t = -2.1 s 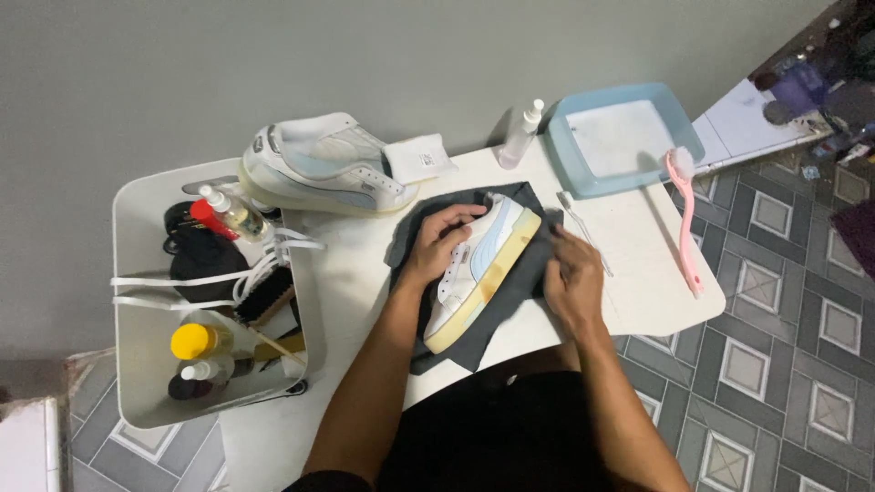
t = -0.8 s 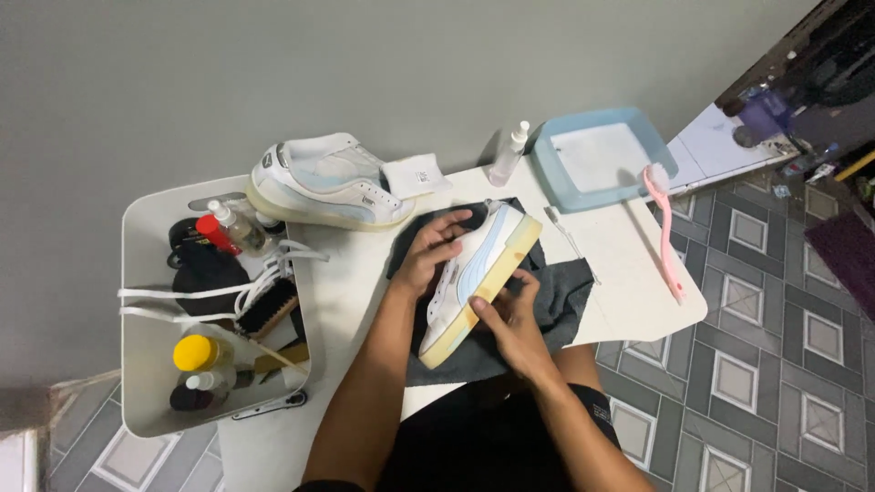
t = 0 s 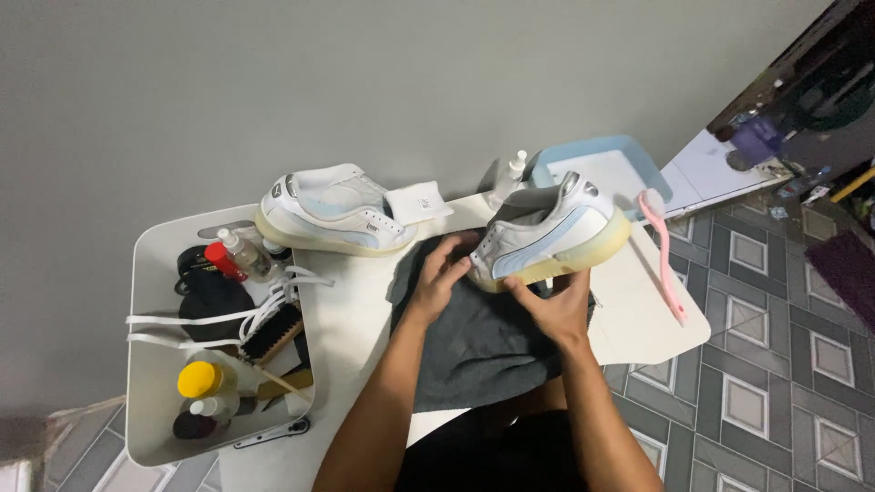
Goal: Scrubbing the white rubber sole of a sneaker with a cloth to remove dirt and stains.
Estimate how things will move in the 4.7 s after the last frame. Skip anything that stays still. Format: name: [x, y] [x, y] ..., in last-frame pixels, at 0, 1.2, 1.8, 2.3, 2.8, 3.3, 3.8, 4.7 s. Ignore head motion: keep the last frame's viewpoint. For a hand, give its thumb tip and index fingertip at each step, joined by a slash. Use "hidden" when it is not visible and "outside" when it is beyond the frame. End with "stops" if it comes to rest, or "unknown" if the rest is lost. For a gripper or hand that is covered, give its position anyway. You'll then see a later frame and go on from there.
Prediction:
white sneaker with light blue stripe: [551, 236] [539, 273] [486, 296] [488, 296] [487, 296] [485, 297] [485, 296] [490, 302]
dark gray cloth: [479, 335] [479, 335] [479, 335] [479, 335] [509, 320] [502, 307] [466, 305] [521, 322]
left hand: [470, 258]/[474, 235] [477, 259]/[478, 238] [474, 251]/[484, 242] [480, 277]/[487, 246] [479, 278]/[487, 246] [477, 279]/[486, 246] [477, 278]/[488, 246] [436, 260]/[460, 234]
right hand: [511, 289]/[559, 250] [483, 293]/[511, 262] [495, 341]/[508, 280] [513, 330]/[523, 279] [564, 326]/[574, 305] [551, 313]/[563, 290] [492, 364]/[505, 328] [551, 352]/[584, 303]

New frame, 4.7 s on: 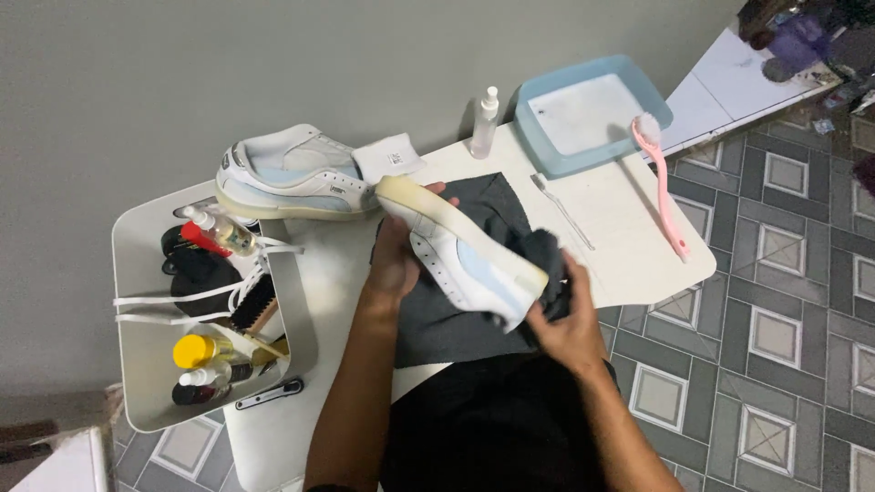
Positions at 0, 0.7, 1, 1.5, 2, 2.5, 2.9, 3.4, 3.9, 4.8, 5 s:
white sneaker with light blue stripe: [462, 256] [481, 300] [477, 308] [476, 300] [479, 298] [470, 298] [468, 303] [468, 305] [471, 306] [466, 307] [474, 303]
dark gray cloth: [472, 273] [470, 244] [467, 241] [461, 235] [449, 221] [422, 207] [420, 206] [415, 207] [419, 215] [422, 218] [423, 224]
left hand: [398, 217]/[428, 187] [428, 285]/[441, 268] [489, 304]/[466, 280] [508, 270]/[498, 241] [495, 270]/[503, 236] [490, 265]/[498, 233] [490, 269]/[499, 241] stops
right hand: [534, 301]/[565, 247] [560, 263]/[569, 244] [553, 258]/[562, 241] [561, 247]/[570, 229] [564, 242]/[574, 221] [524, 250]/[517, 242] [521, 253]/[518, 253] [520, 256]/[515, 256] [530, 251]/[521, 244] [518, 251]/[500, 249] [525, 239]/[518, 230]

